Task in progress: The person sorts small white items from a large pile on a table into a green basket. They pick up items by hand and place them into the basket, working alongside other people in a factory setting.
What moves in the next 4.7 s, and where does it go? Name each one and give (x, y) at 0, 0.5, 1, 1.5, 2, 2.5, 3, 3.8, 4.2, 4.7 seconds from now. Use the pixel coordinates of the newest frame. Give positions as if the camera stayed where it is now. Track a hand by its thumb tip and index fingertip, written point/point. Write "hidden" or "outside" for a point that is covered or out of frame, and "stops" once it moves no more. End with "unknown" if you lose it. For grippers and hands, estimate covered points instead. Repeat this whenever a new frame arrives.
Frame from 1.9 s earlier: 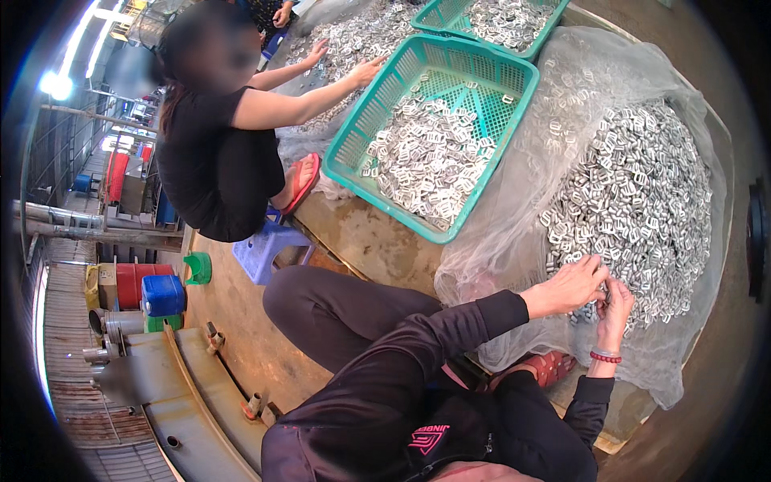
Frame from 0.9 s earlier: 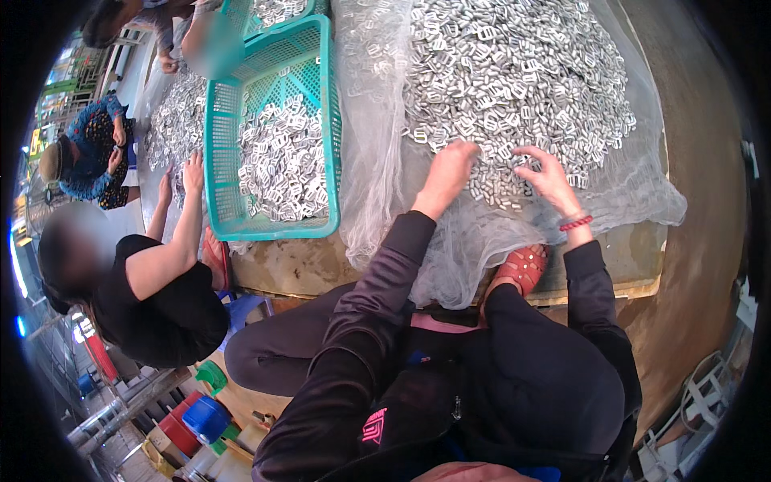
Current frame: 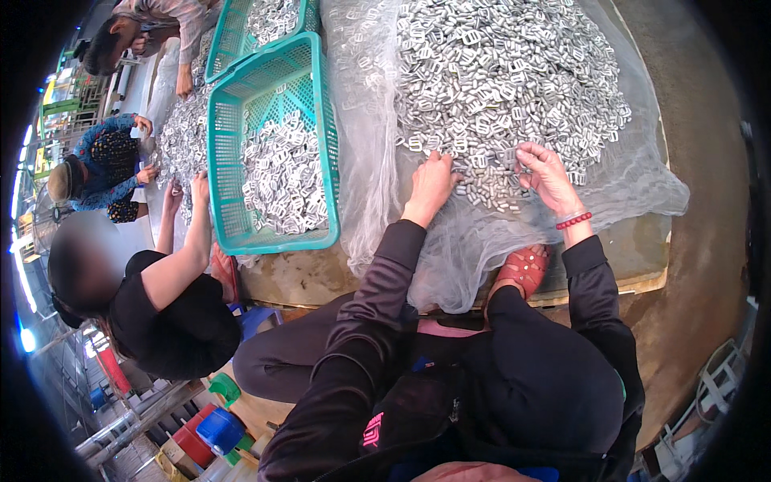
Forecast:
handful of silver-white buckles: hidden (452, 158) (464, 170) (467, 167) (472, 164) (447, 151) (418, 137) (425, 145) (424, 146) (430, 137)
small bunch of silver-white buckles: (525, 169) (530, 172) (543, 178) (540, 173) (538, 169) (557, 183) (526, 168) (526, 159) (526, 154) (519, 158)
left hand: (462, 173)/(451, 164) (456, 127)/(470, 144) (478, 158)/(469, 158) (504, 157)/(504, 141) (476, 146)/(492, 147) (511, 179)/(502, 166) (409, 115)/(425, 109) (420, 125)/(431, 134) (421, 121)/(426, 121) (450, 143)/(446, 135)
right hand: (522, 155)/(516, 155) (526, 153)/(523, 155) (535, 161)/(529, 155) (527, 147)/(529, 141) (526, 157)/(522, 155) (549, 163)/(545, 162) (529, 156)/(526, 154) (509, 164)/(509, 153) (522, 139)/(517, 135) (487, 154)/(487, 142)

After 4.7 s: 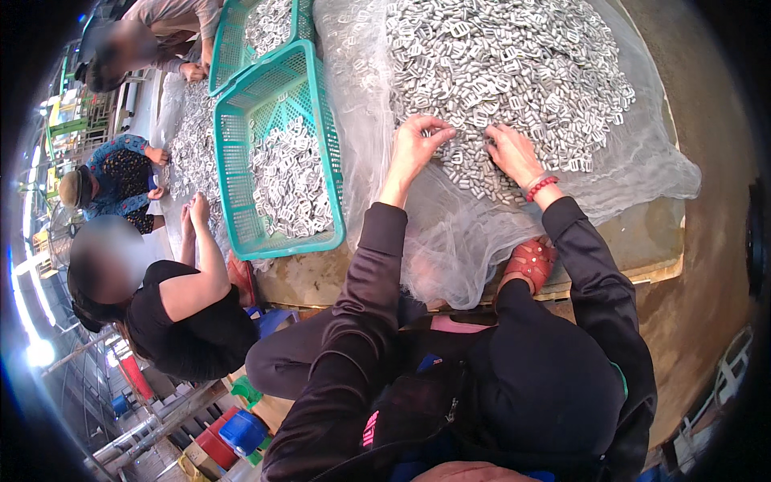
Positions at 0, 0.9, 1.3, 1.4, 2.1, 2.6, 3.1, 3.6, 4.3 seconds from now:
handful of silver-white buckles: (429, 134) (442, 131) (448, 139) (450, 141) (459, 154) (471, 157) (483, 161) (357, 137) hidden
small bunch of silver-white buckles: (518, 148) (503, 159) (504, 162) (504, 163) (506, 168) (529, 166) (540, 150) hidden hidden
left hand: (450, 138)/(445, 130) (469, 129)/(464, 125) (477, 145)/(471, 120) (481, 148)/(474, 121) (468, 140)/(471, 130) (499, 152)/(503, 145) (461, 137)/(484, 133) (332, 131)/(339, 119) (438, 154)/(438, 143)
right hand: (489, 146)/(489, 134) (488, 142)/(485, 144) (493, 136)/(491, 138) (491, 138)/(489, 139) (493, 148)/(492, 151) (518, 145)/(515, 145) (532, 131)/(528, 125) (496, 134)/(493, 108) (517, 154)/(510, 135)

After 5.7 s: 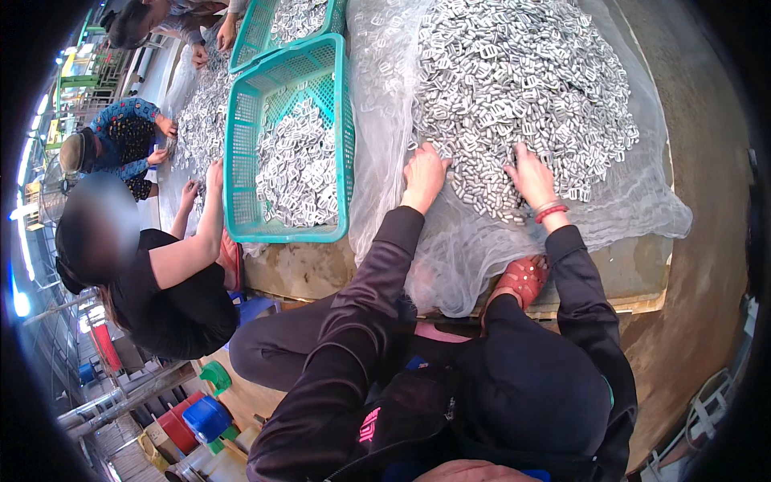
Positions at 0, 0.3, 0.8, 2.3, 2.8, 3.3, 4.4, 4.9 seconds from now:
handful of silver-white buckles: hidden hidden (470, 157) hidden hidden hidden (436, 153) (440, 158)
small bunch of silver-white buckles: hidden hidden (514, 182) (534, 188) (524, 205) (533, 198) (527, 174) hidden
left hand: (450, 157)/(433, 156) (469, 153)/(466, 156) (492, 156)/(492, 152) (502, 171)/(499, 166) (496, 190)/(497, 187) (480, 163)/(487, 161) (443, 136)/(443, 138) (440, 142)/(443, 144)
right hand: (508, 160)/(518, 158) (505, 163)/(506, 166) (510, 158)/(502, 162) (526, 167)/(518, 161) (512, 185)/(505, 183) (528, 172)/(519, 169) (525, 165)/(523, 161) (497, 171)/(502, 151)

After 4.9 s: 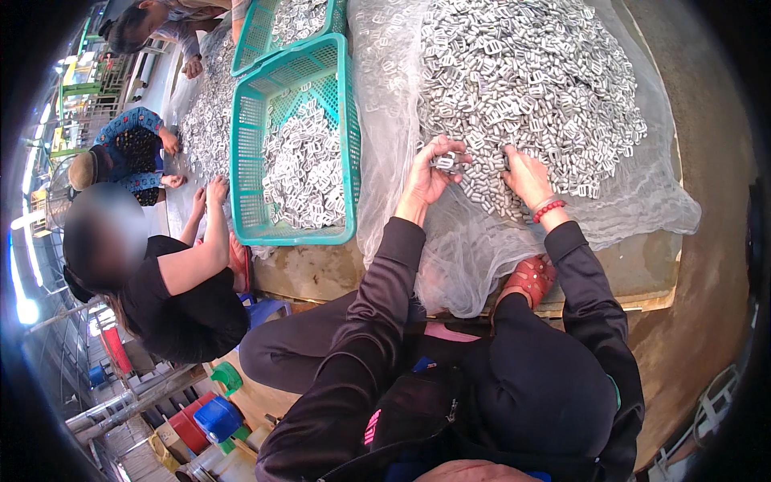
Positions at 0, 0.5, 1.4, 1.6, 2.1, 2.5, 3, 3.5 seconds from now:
handful of silver-white buckles: (447, 161) (453, 164) (463, 170) (493, 181) hidden hidden hidden hidden
left hand: (447, 144)/(450, 146) (476, 143)/(459, 138) (463, 152)/(478, 150) (465, 145)/(499, 149) (298, 161)/(318, 117) (468, 144)/(472, 138) (467, 156)/(437, 133) (492, 163)/(497, 156)
right hand: (505, 172)/(510, 151) (511, 174)/(512, 168) (543, 155)/(537, 148) (510, 169)/(511, 144) (539, 147)/(539, 120) (516, 158)/(510, 118) (514, 161)/(498, 125) (516, 163)/(511, 153)

